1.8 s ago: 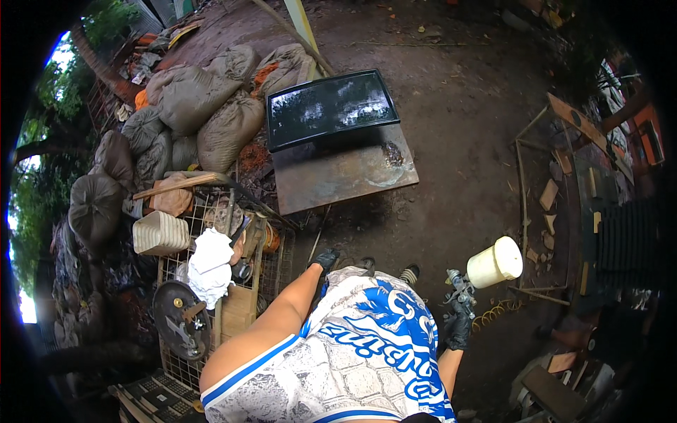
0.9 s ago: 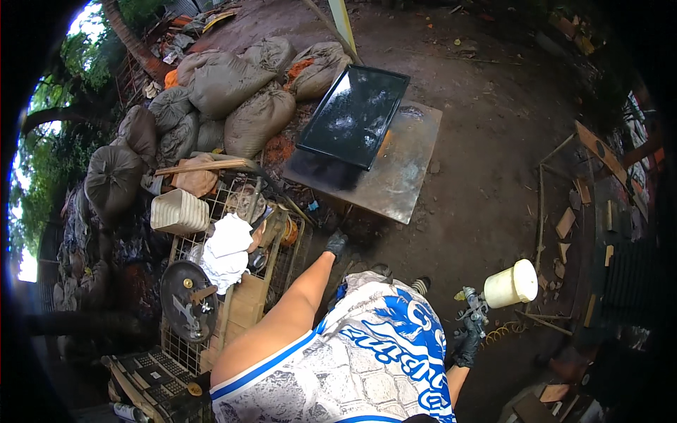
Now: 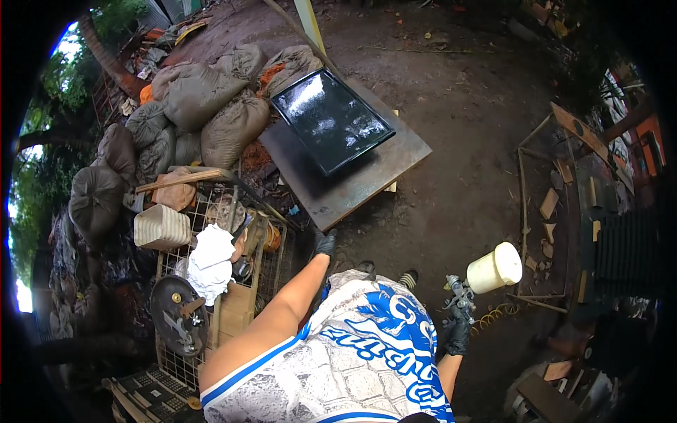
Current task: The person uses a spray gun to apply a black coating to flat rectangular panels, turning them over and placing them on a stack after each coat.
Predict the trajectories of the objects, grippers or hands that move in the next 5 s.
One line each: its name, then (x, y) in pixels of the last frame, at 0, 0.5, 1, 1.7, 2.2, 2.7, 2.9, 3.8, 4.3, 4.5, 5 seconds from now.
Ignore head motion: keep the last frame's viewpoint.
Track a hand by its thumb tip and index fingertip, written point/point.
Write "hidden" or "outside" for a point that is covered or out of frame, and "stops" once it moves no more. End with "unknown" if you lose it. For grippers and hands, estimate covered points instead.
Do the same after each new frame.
spray gun with white cup: (477, 281) (479, 284) (477, 282) (478, 280) (478, 280) (479, 282) (478, 280) (478, 286) (467, 283) (465, 293) (447, 292)
rusty square turntable board: (345, 157) (341, 159) (344, 163) (350, 163) (347, 159) (346, 160) (340, 162) (348, 160) (341, 157) (358, 161) (355, 163)
left hand: (335, 227)/(317, 217) (372, 238)/(367, 227) (324, 230)/(306, 225) (367, 244)/(354, 228) (343, 241)/(326, 232) (342, 241)/(325, 232) (339, 237)/(321, 229) (345, 229)/(334, 219) (357, 249)/(354, 245) (349, 257)/(348, 254) (336, 250)/(336, 251)
right hand: (455, 303)/(458, 296) (455, 306)/(457, 298) (455, 306)/(456, 300) (455, 304)/(456, 297) (454, 304)/(456, 296) (454, 304)/(456, 297) (454, 305)/(456, 299) (453, 308)/(453, 302) (444, 308)/(443, 303) (439, 310)/(441, 305) (423, 312)/(426, 308)

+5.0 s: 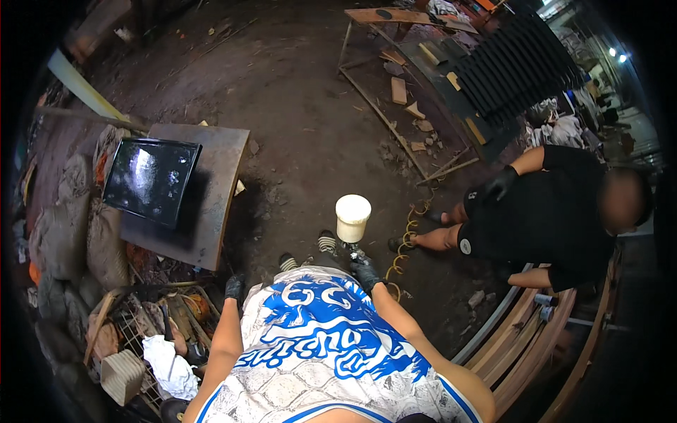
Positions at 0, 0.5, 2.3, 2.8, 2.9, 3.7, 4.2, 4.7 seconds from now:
spray gun with white cup: (352, 229) (327, 239) (336, 246) (395, 203) (409, 193) (497, 169) (533, 102) (569, 44)
yellow coiled air hose: (403, 249) (403, 249) (403, 249) (403, 249) (403, 249) (434, 202) (448, 180) (463, 192)
left hand: (243, 275)/(245, 276) (236, 271)/(237, 269) (260, 261)/(264, 258) (387, 245)/(383, 236) (411, 239)/(409, 232) (492, 196)/(491, 188) (533, 132)/(531, 128) (570, 57)/(564, 58)
right hand: (349, 262)/(348, 256) (336, 269)/(335, 264) (346, 276)/(342, 270) (382, 242)/(384, 231) (395, 237)/(399, 226) (485, 234)/(487, 228) (471, 186)/(467, 177) (514, 210)/(515, 212)

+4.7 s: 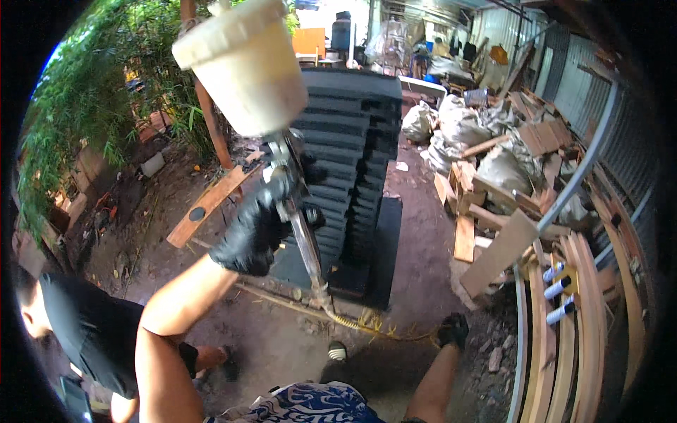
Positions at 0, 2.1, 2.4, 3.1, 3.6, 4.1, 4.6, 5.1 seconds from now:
spray gun with white cup: (267, 122) (63, 197) (60, 211) (75, 246) (104, 231) (87, 266) stops
yellow coiled air hose: (397, 332) (196, 203) (207, 225) (238, 251) (169, 228) (107, 193) (170, 231) (159, 220)
left hand: (279, 170)/(302, 154) (64, 209)/(66, 206) (66, 222)/(69, 221) (101, 247)/(99, 249) (120, 238)/(116, 238) (107, 265)/(106, 267) (111, 270)/(106, 268) (109, 266)/(103, 265)
right hand: (456, 324)/(460, 322) (207, 210)/(200, 209) (242, 201)/(241, 199) (255, 191)/(256, 191) (183, 199)/(184, 199) (119, 214)/(118, 209) (178, 247)/(178, 247) (184, 203)/(184, 207)

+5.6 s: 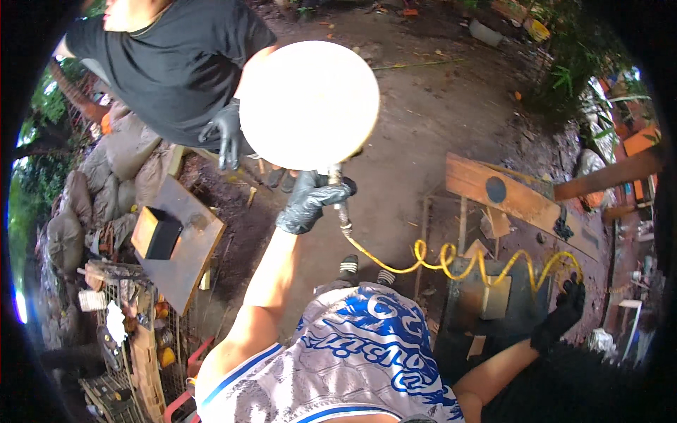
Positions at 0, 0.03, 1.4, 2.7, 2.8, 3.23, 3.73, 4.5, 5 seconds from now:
spray gun with white cup: (315, 127) (311, 125) (290, 124) (268, 132) (266, 131) (272, 131) (229, 173) (128, 331) (138, 341)
yellow coiled air hose: (487, 266) (485, 266) (446, 260) (459, 257) (455, 256) (451, 261) (447, 251) (150, 220) (361, 299)
left hand: (343, 189)/(341, 163) (343, 188)/(340, 162) (327, 173)/(327, 142) (302, 187)/(279, 168) (303, 186)/(280, 168) (303, 189)/(282, 171) (292, 221)/(274, 195) (169, 324)/(160, 305) (166, 337)/(163, 324)
right hand: (570, 283)/(572, 276) (567, 282)/(569, 275) (447, 274)/(451, 265) (557, 263)/(556, 267) (554, 261)/(554, 266) (560, 256)/(559, 260) (565, 254)/(565, 255) (172, 135)/(180, 123) (386, 228)/(387, 226)

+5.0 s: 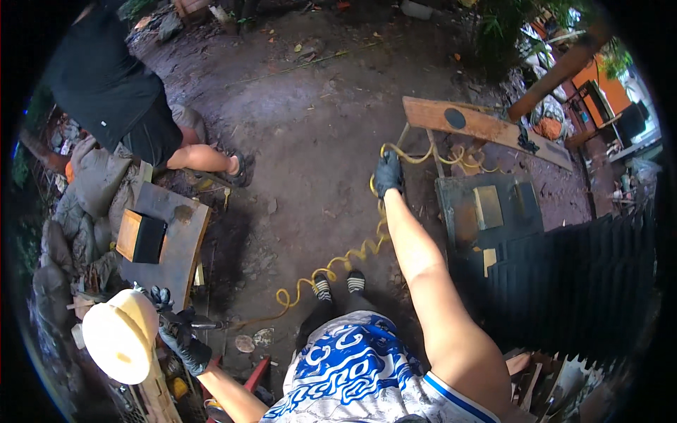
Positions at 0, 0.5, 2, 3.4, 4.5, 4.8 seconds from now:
spray gun with white cup: (135, 328) (154, 351) (485, 383) (492, 387) (332, 347) (278, 312)
yellow coiled air hose: (376, 235) (324, 243) (243, 292) stops
matte dark grey panel: (648, 288) (648, 288) (648, 288) (652, 277) (156, 357) (140, 297)
left hand: (170, 314)/(165, 301) (201, 310)/(188, 296) outside/(573, 393) unknown
right hand: (383, 158)/(383, 158) (397, 218)/(400, 214) (445, 388)/(448, 385) (464, 394)/(464, 388) (307, 364)/(307, 349) (263, 332)/(260, 318)

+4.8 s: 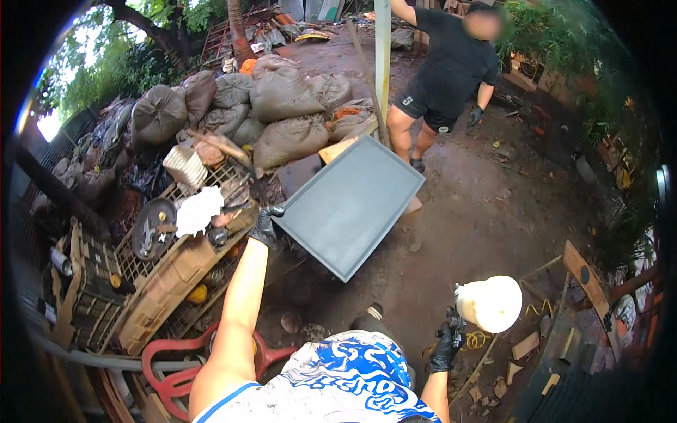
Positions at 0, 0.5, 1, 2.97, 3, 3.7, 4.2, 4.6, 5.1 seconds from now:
spray gun with white cup: (479, 310) (460, 263) (430, 287) (396, 250) (398, 250) (442, 183) (433, 178) (408, 192) (384, 209)
matte dark grey panel: (349, 206) (353, 160) (336, 156) (353, 156) stops
left hand: (278, 208)/(293, 199) (295, 159)/(304, 159) (288, 153)/(299, 155) (301, 290)/(305, 287) (302, 293)/(306, 291) (306, 259)/(308, 259) (310, 264)/(308, 262) (316, 264)/(320, 263) (315, 264)/(323, 263)
right hand: (446, 320)/(452, 308) (429, 277)/(436, 267) (398, 288)/(405, 284) (375, 267)/(376, 264) (377, 267)/(378, 264) (425, 203)/(426, 202) (416, 201)/(416, 201) (396, 219)/(394, 219) (378, 237)/(375, 235)

